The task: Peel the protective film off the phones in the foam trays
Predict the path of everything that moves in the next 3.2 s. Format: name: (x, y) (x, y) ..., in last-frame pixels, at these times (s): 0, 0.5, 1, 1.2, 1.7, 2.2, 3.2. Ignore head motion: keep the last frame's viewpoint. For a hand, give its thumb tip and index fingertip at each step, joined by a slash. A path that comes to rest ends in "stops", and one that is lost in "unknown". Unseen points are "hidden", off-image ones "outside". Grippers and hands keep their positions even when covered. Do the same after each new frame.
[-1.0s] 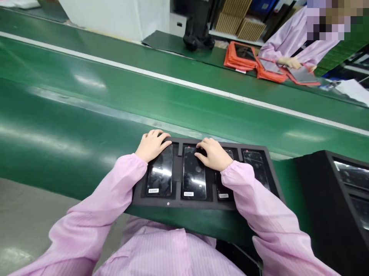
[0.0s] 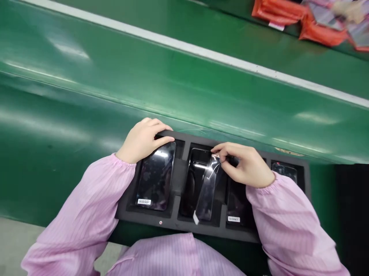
clear protective film with label: (208, 189) (212, 191) (209, 187) (209, 185) (190, 191) (180, 201) (201, 185)
right hand: (224, 162)/(223, 165) (224, 161)/(226, 165) (230, 168)/(229, 172) (229, 165)/(225, 167) (193, 190)/(186, 189) (190, 199)/(185, 208) (212, 164)/(207, 160)

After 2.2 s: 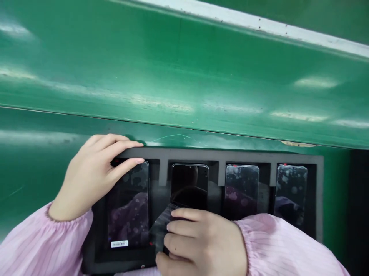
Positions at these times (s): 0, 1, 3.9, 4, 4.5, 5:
clear protective film with label: (165, 226) (188, 216) (159, 236) stops
left hand: (141, 155)/(140, 145) (140, 154)/(137, 143) outside (205, 253)/(230, 256) (164, 253)/(189, 239) (192, 142)/(191, 133)
right hand: (166, 250)/(162, 258) (197, 186)/(191, 178) outside (306, 218)/(300, 213) (213, 163)/(208, 152) (225, 173)/(219, 167)

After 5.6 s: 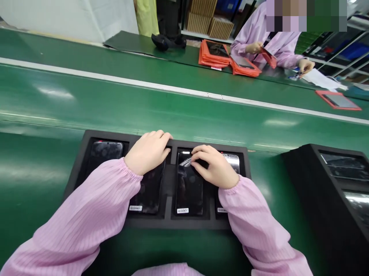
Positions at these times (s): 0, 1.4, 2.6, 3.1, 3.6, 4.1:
black smartphone: (190, 182) (190, 182) (214, 200) (224, 208) (223, 204) (220, 200)
clear protective film with label: (190, 184) (191, 189) (241, 216) (252, 237) (254, 235) (248, 229)
left hand: (166, 147)/(170, 140) (168, 150)/(169, 141) (208, 220)/(213, 174) outside/(240, 192) outside/(234, 193) (212, 231)/(224, 187)
right hand: (195, 162)/(192, 164) (201, 163)/(194, 166) (230, 165)/(232, 163) (248, 170)/(249, 168) (248, 168)/(249, 166) (239, 162)/(244, 163)

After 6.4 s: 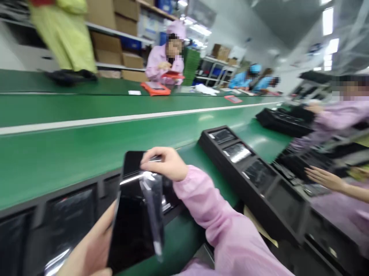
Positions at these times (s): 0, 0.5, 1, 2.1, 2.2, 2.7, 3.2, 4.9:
black smartphone: (134, 211) (143, 206) (140, 214) (140, 205) (139, 205) (138, 196) (140, 198) (145, 201)
clear protective film with label: (153, 211) (154, 215) (157, 212) (168, 210) (168, 208) (153, 207) (140, 208) (138, 207)
right hand: (140, 168)/(144, 164) (142, 175)/(145, 171) (140, 170)/(143, 166) (139, 167)/(144, 165) (139, 166)/(144, 164) (140, 167)/(143, 168) (136, 174)/(132, 168) (141, 201)/(128, 203)

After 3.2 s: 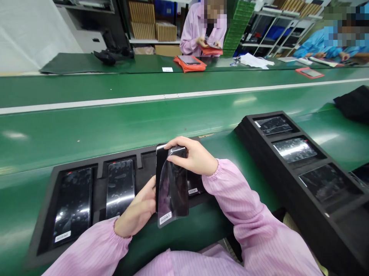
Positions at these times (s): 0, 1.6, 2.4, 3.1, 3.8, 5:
black smartphone: (172, 182) (175, 183) (174, 185) (175, 192) (178, 190) (178, 188)
left hand: (159, 195)/(171, 172) (172, 199)/(172, 177) (170, 199)/(172, 184) (168, 206)/(173, 183) (171, 206)/(175, 189) (170, 203)/(173, 190)
right hand: (169, 157)/(165, 150) (179, 189)/(165, 188) (195, 148)/(194, 155) (190, 149)/(186, 149) (188, 158)/(189, 156) (201, 161)/(197, 159)

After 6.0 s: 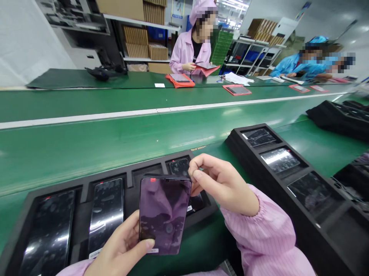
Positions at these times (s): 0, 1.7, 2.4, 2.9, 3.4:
black smartphone: (164, 215) (171, 233) (171, 232) (176, 231) (170, 231)
clear protective film with label: (164, 216) (171, 233) (171, 232) (176, 231) (170, 234)
left hand: (156, 232)/(157, 210) (146, 260)/(153, 219) (147, 258)/(152, 218) unknown
right hand: (191, 172)/(193, 176) (192, 191)/(208, 196) (196, 198)/(207, 195) (196, 190)/(207, 195) (197, 205)/(202, 193)

